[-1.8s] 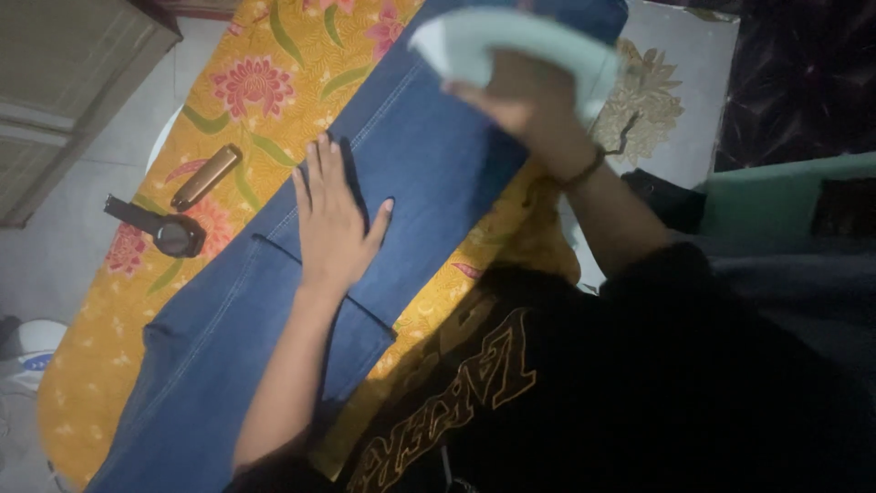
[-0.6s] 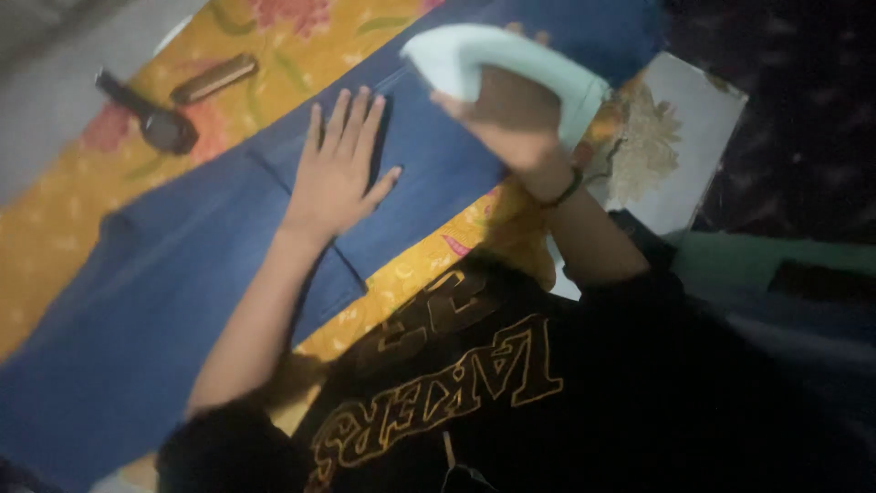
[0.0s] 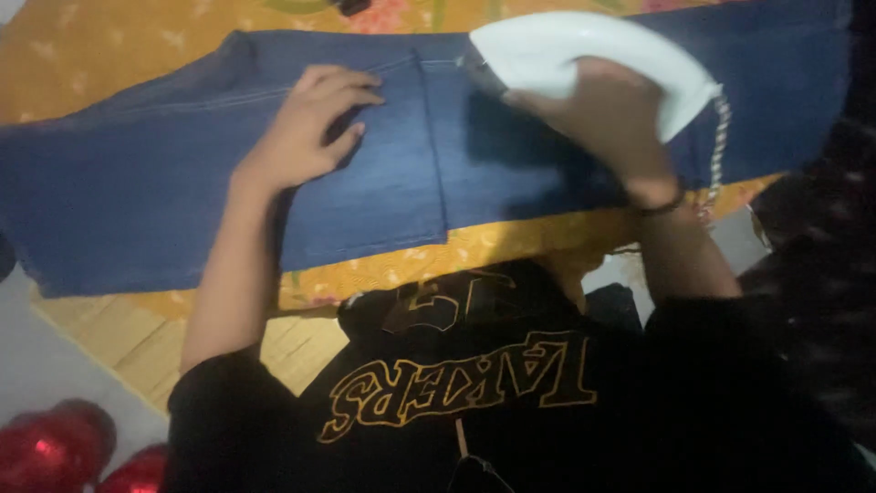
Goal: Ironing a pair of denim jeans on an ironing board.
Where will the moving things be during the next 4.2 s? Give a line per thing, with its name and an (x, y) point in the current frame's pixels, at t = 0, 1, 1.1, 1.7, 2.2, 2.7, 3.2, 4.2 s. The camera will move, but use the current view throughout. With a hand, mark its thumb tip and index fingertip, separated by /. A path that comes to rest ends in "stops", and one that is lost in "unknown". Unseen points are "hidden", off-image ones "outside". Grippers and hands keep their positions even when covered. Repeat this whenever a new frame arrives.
white clothes iron: (591, 63) (388, 129) (369, 153) (181, 139) (141, 126) (246, 131) (472, 91) (836, 200)
blue denim jeans: (418, 151) (418, 151) (418, 151) (418, 151) (354, 123) (350, 148) (352, 111) (447, 78)
left hand: (361, 129)/(376, 102) (304, 92)/(314, 57) (281, 92)/(289, 64) (96, 209)/(34, 197) (96, 209)/(79, 204) (141, 221)/(89, 178) (341, 170)/(336, 104) (763, 99)/(770, 79)
right hand: (514, 109)/(568, 46) (338, 173)/(342, 101) (331, 198)/(329, 128) (175, 204)/(135, 143) (145, 189)/(139, 143) (252, 204)/(214, 141) (414, 135)/(430, 73) (750, 191)/(812, 197)

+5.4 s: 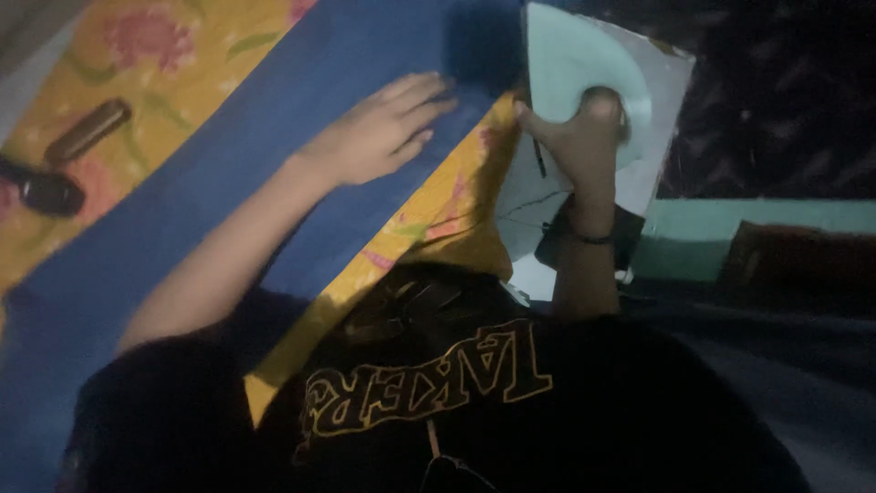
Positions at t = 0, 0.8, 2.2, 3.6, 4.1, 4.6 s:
white clothes iron: (586, 75) (221, 189) (186, 228) (196, 217) (177, 231) (176, 253)
left hand: (429, 135)/(450, 101) (71, 297)/(48, 270) (79, 335)/(51, 308) (114, 319)/(66, 278) (97, 284)/(94, 261) (94, 282)/(94, 260)
right hand: (519, 109)/(569, 104) (232, 253)/(153, 195) (189, 282)/(122, 228) (195, 274)/(136, 220) (183, 291)/(113, 245) (184, 311)/(118, 264)

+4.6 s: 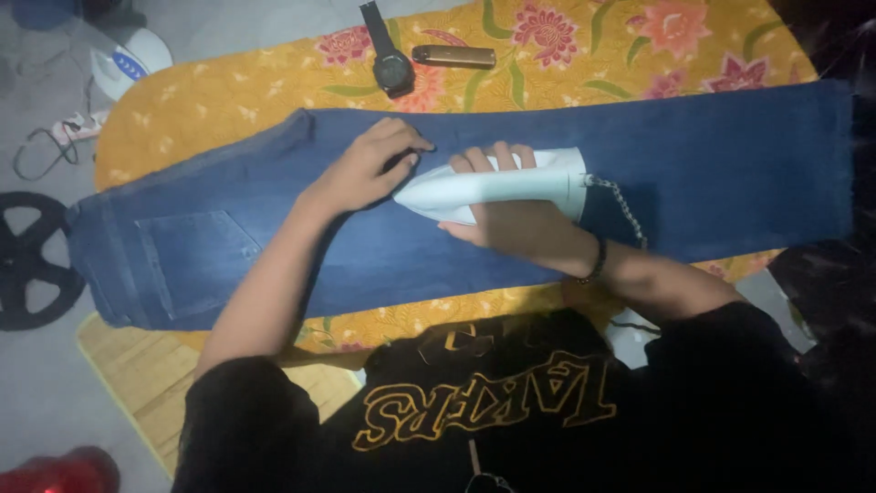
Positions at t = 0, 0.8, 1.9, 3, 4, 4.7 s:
white clothes iron: (493, 186) (504, 179) (471, 157) (464, 153) (477, 166) (480, 160)
left hand: (410, 163)/(425, 149) (411, 135)/(419, 123) (491, 202)/(492, 180) (587, 219)/(596, 165) (382, 130)/(395, 114) (389, 143)/(402, 128)
right hand: (447, 228)/(457, 165) (448, 215)/(461, 152) (423, 198)/(434, 131) (425, 191)/(437, 131) (432, 198)/(448, 138) (433, 192)/(448, 131)

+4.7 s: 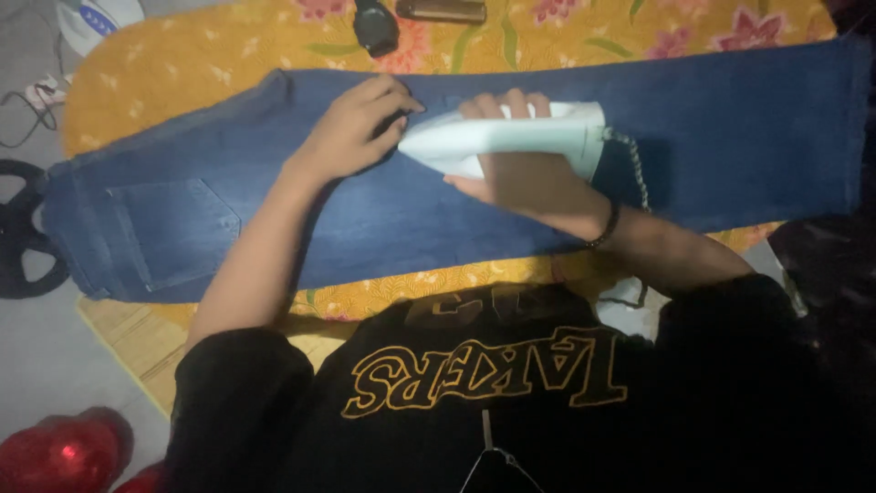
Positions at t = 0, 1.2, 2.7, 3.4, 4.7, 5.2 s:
white clothes iron: (504, 140) (528, 139) (637, 192) (772, 179) (779, 208) (802, 257)
blue denim jeans: (431, 192) (431, 192) (431, 192) (431, 192) (467, 179) (480, 168)
left hand: (402, 126)/(415, 108) (402, 139)/(417, 123) (550, 100)/(572, 79) (595, 178)/(631, 116) (604, 84)/(596, 56) (596, 54)/(594, 29)
right hand: (452, 178)/(467, 109) (463, 177)/(485, 116) (559, 187)/(603, 154) (705, 128)/(726, 139) (702, 171)/(736, 172) (759, 254)/(827, 249)

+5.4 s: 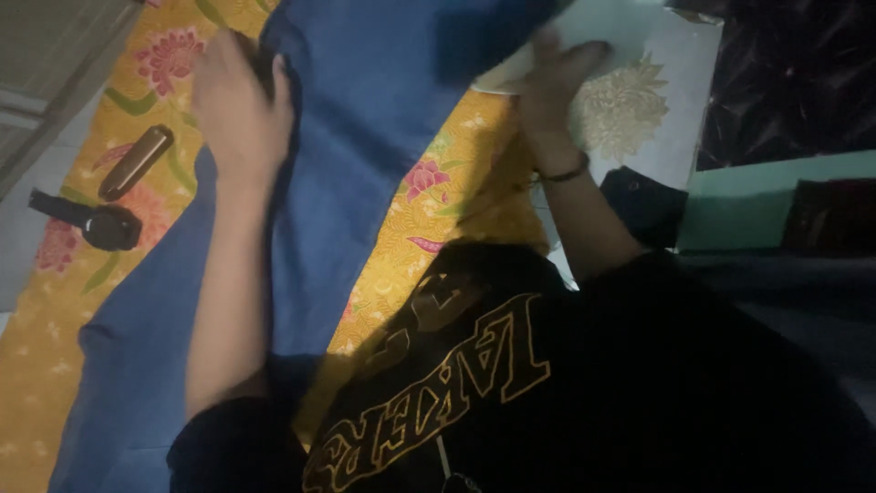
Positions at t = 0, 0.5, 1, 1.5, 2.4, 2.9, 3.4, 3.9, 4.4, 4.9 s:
white clothes iron: (582, 44) (591, 51) (523, 42) stops
blue denim jeans: (308, 205) (254, 234) (254, 234) (254, 234) (244, 233) (217, 252) (124, 305) (195, 330) (212, 304) (238, 251)
left hand: (277, 64)/(237, 41) (436, 118)/(440, 62) (367, 138)/(359, 86) (172, 264)/(132, 247) unknown
right hand: (547, 43)/(572, 19) (535, 66)/(580, 37) (440, 152)/(485, 101) (233, 201)/(169, 171) (221, 173)/(179, 118) (237, 165)/(162, 128) (189, 225)/(151, 199) (136, 399)/(108, 393) unknown

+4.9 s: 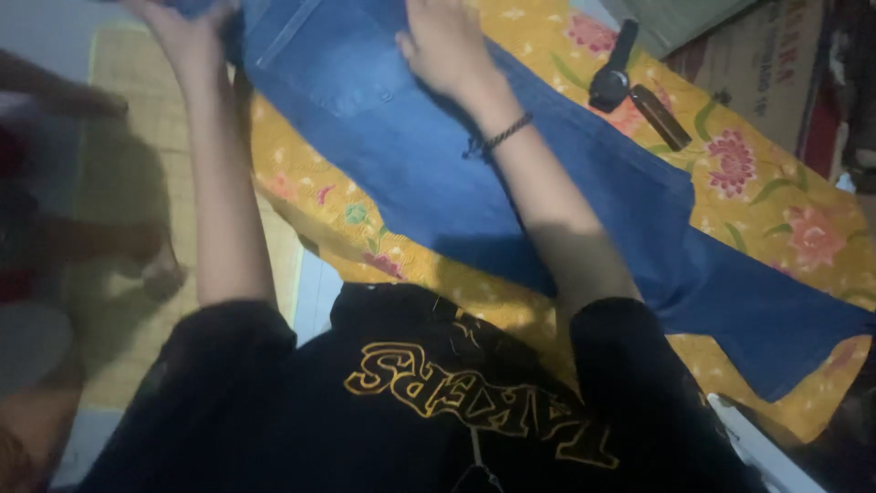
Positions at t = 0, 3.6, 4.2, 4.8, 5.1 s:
white clothes iron: (753, 446) (743, 482) (849, 479) (663, 240) (673, 239)
blue denim jeans: (547, 192) (622, 244) stops
right hand: (399, 41)/(406, 1) (750, 490)/(742, 469) (798, 484)/(785, 459) (602, 213)/(638, 195) (586, 213)/(633, 183)

